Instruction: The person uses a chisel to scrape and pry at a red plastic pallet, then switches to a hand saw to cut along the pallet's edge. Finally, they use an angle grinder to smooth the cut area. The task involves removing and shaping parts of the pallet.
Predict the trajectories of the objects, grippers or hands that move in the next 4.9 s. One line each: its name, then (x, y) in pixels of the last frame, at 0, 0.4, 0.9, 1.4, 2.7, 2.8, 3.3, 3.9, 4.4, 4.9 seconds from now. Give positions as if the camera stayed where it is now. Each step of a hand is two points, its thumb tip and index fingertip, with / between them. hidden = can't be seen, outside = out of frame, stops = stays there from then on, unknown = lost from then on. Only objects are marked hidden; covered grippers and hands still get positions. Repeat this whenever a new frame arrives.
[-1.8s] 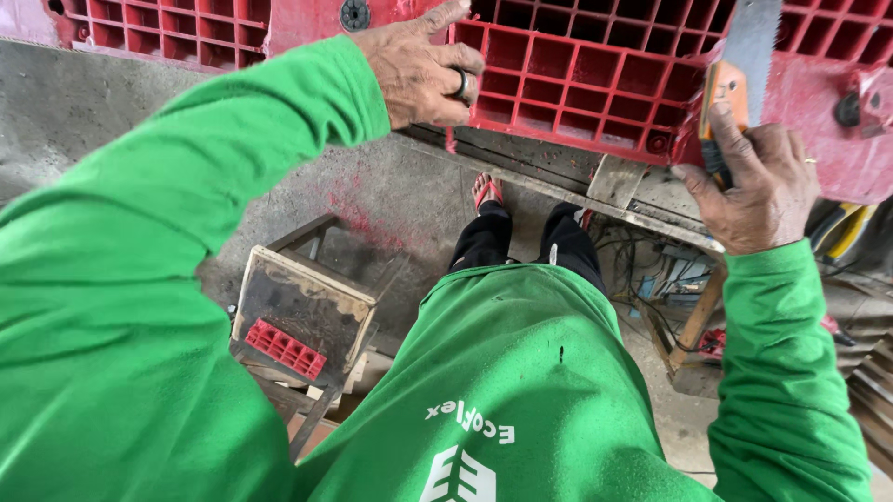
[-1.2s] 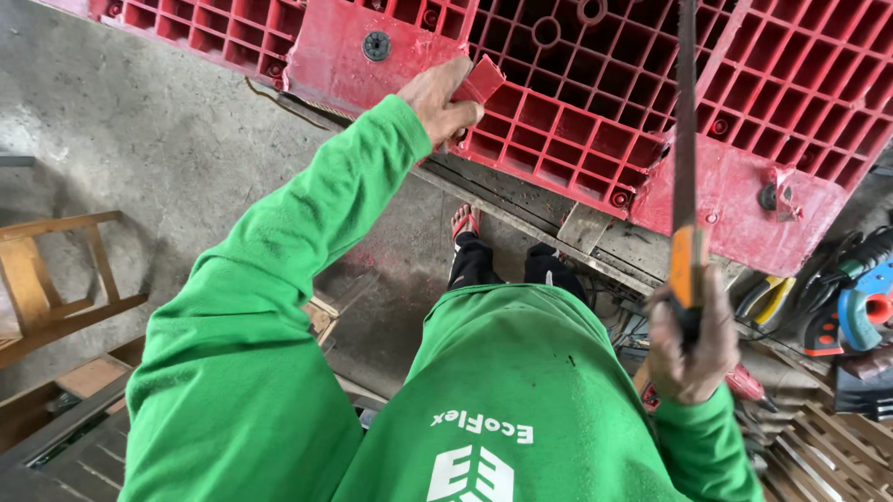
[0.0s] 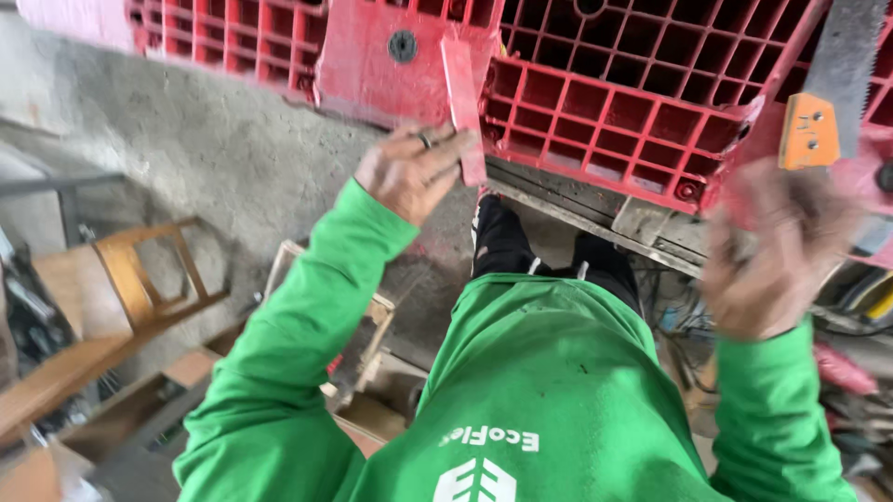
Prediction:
hand saw with orange and black handle: (830, 84) (850, 124) (875, 175) stops
flat red plastic strip: (463, 109) (535, 166) (615, 173) (679, 144) (679, 126) (667, 132) (664, 131) (663, 126) (697, 88) (639, 81)
left hand: (453, 171)/(470, 136) (502, 222)/(538, 197) (619, 152)/(640, 83) (681, 103)/(691, 88) (714, 85)/(709, 72) (716, 79)/(709, 67) (721, 79)/(715, 66) (708, 74)/(712, 61) (707, 154)/(716, 140) (672, 150)/(658, 152)
right hand: (706, 217)/(736, 175) (506, 257)/(523, 230) (582, 259)/(601, 232) (651, 237)/(679, 208) (630, 195)/(664, 175) (617, 204)/(635, 196) (641, 197)/(622, 198) (636, 186)/(622, 190) (655, 199)/(666, 200) (715, 199)/(744, 174)

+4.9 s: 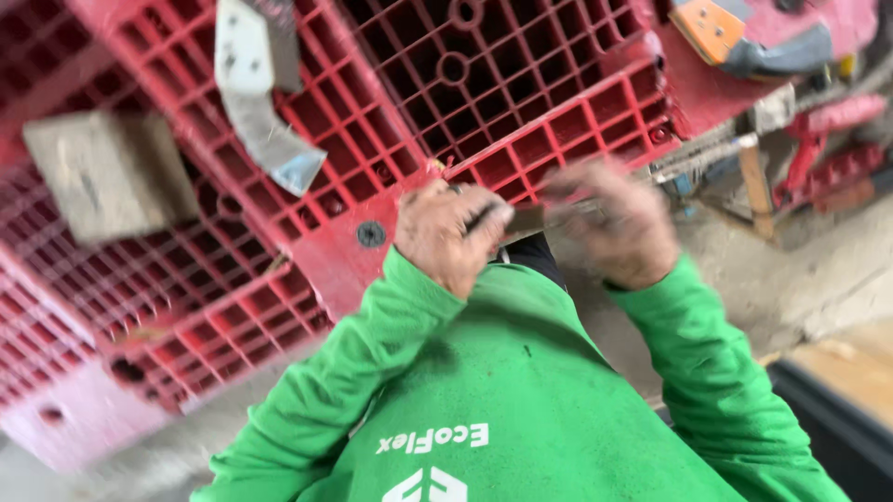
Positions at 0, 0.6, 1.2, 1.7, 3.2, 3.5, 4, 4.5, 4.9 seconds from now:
hand saw with orange and black handle: (702, 21) (764, 38) (532, 230) (507, 184) (517, 210) (499, 164) (498, 160) (524, 206) (535, 224)
flat red plastic strip: (444, 188) (458, 184) (465, 158) (457, 150) (455, 153) (457, 148) (462, 142) stops
left hand: (507, 218)/(501, 220) (457, 179)/(448, 179) (452, 154)/(444, 151) (453, 143)/(439, 149) (452, 164)/(444, 149) (457, 150)/(444, 143) (463, 153)/(452, 150) (452, 153)/(451, 145) (455, 153)/(451, 147)
right hand: (574, 212)/(577, 183) (801, 206)/(844, 142) (579, 356)/(587, 311) (548, 304)/(547, 260) (546, 303)/(543, 254) (544, 282)/(542, 235) (540, 280)/(538, 236) (550, 312)/(550, 259) (562, 320)/(561, 267)

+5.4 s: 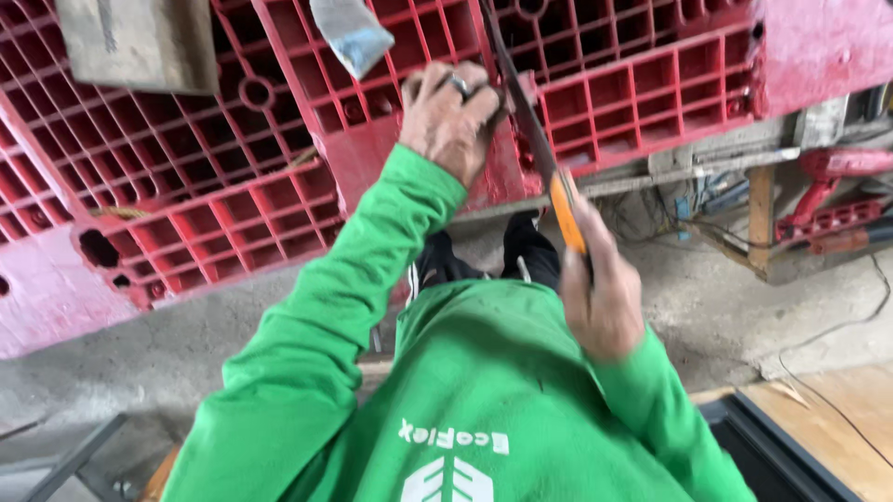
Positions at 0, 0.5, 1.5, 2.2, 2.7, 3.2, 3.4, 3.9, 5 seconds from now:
hand saw with orange and black handle: (540, 151) (554, 220) (544, 151) (555, 144) (541, 166) (558, 169) (552, 171) (547, 166) (537, 117)
flat red plastic strip: (508, 95) (508, 103) (502, 78) (505, 65) (499, 80) (506, 82) (500, 80) (503, 86) (483, 68)
left hand: (496, 120)/(495, 112) (487, 113)/(498, 103) (479, 112)/(494, 84) (470, 110)/(491, 85) (485, 62)/(469, 45) (497, 79)/(483, 71) (481, 84)/(482, 65) (483, 72)/(483, 66) (483, 89)/(460, 48)
right hand: (577, 278)/(588, 227) (583, 325)/(599, 275) (583, 272)/(594, 209) (604, 282)/(612, 217) (573, 281)/(588, 221) (588, 277)/(601, 212) (589, 274)/(604, 214) (575, 272)/(591, 212) (598, 259)/(600, 191)

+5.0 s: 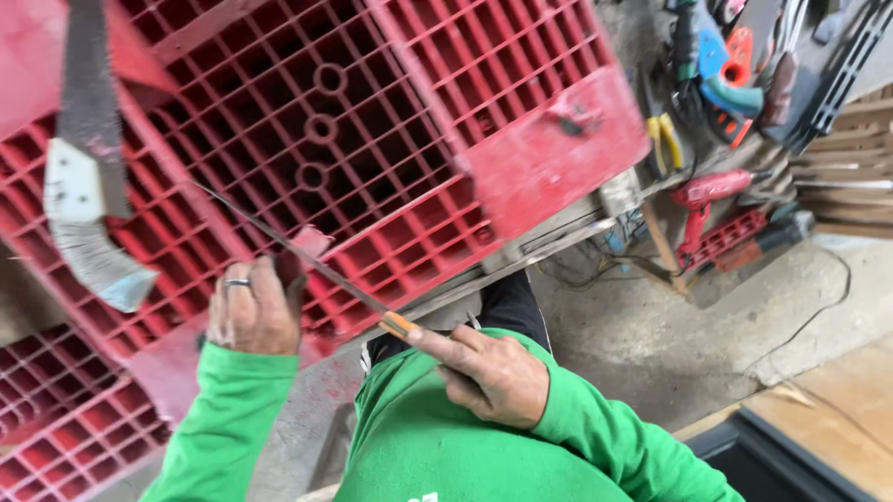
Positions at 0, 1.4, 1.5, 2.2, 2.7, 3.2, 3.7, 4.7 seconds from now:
hand saw with orange and black handle: (349, 289) (490, 212) (494, 214) (578, 242) (557, 240) (514, 202) (489, 169) (511, 209)
flat red plastic strip: (297, 255) (423, 163) (423, 160) (435, 156) (421, 149) (428, 140) (433, 143) (435, 153)
left hand: (304, 271)/(268, 249) (428, 186)/(415, 157) (427, 186)/(414, 155) (429, 187)/(429, 149) (421, 178)/(415, 145) (427, 194)/(432, 153) (428, 198)/(432, 154) (420, 195)/(428, 151)
right hand: (451, 384)/(420, 336) (574, 300)/(558, 242) (584, 304)/(568, 248) (688, 316)/(665, 262) (639, 309)/(622, 257) (621, 294)/(600, 243) (583, 239)/(562, 190) (599, 293)/(585, 237)

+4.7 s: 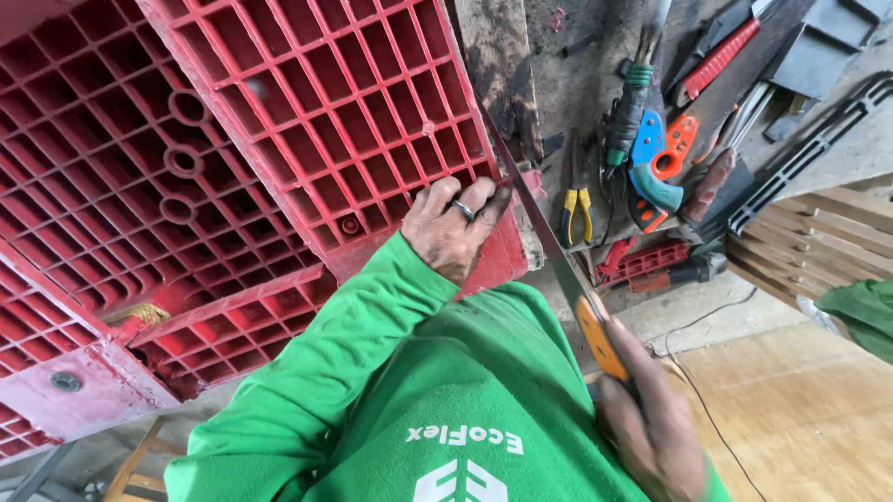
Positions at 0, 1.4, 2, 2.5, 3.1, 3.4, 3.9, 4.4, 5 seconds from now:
hand saw with orange and black handle: (562, 268) (506, 290) (513, 345) (498, 289) (499, 280) (504, 296) (537, 350) (507, 270) (526, 341)
flat red plastic strip: (513, 190) (478, 180) (474, 184) (469, 172) (462, 159) (466, 159) (473, 169) (475, 152) (472, 165)
left hand: (480, 224)/(508, 185) (465, 137)/(415, 91) (457, 129)/(417, 82) (454, 129)/(417, 79) (444, 125)/(411, 75) (444, 125)/(416, 74) (453, 112)/(415, 61) (447, 113)/(424, 54) (451, 104)/(413, 52)
right hand: (617, 390)/(625, 330) (542, 388)/(555, 333) (552, 403)/(557, 350) (540, 373)/(547, 317) (548, 363)/(554, 308) (551, 374)/(556, 328) (573, 404)/(578, 344) (555, 346)/(560, 293) (565, 376)/(571, 313)

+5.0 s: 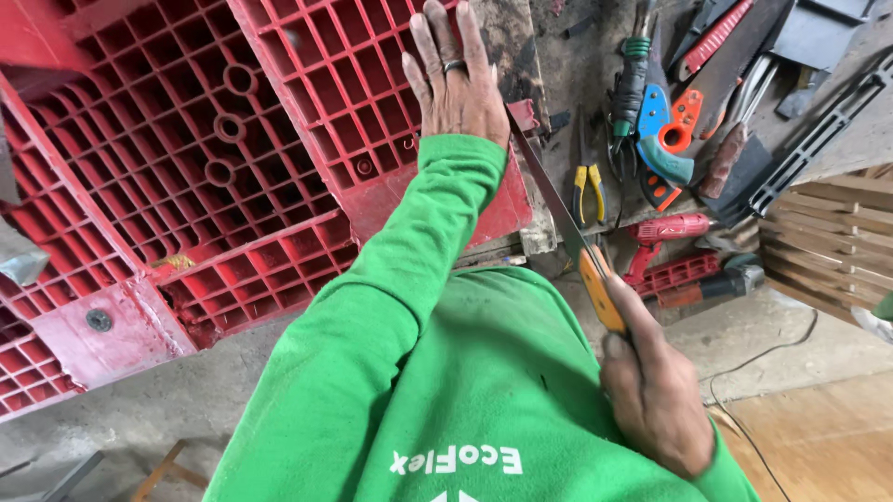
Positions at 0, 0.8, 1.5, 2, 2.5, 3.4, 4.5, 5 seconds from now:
hand saw with orange and black handle: (567, 230) (580, 125) (536, 110) (692, 148) (718, 220) (698, 273) stops
flat red plastic strip: (509, 119) (508, 84) hidden hidden (565, 154) hidden hidden hidden
small red plastic piece: hidden hidden hidden hidden hidden hidden (459, 257) (498, 289)
left hand: (489, 61)/(455, 1) (502, 35)/outside (494, 36)/outside (518, 36)/outside (536, 108)/(523, 100) (573, 249)/(606, 232) (454, 264)/(446, 257) (468, 273)/(453, 272)
right hand: (606, 307)/(611, 241) (616, 263)/(619, 197) (573, 248)/(577, 192) (681, 260)/(702, 220) (622, 289)/(633, 250) (558, 384)/(568, 362) (472, 340)/(473, 330) (531, 333)/(532, 325)

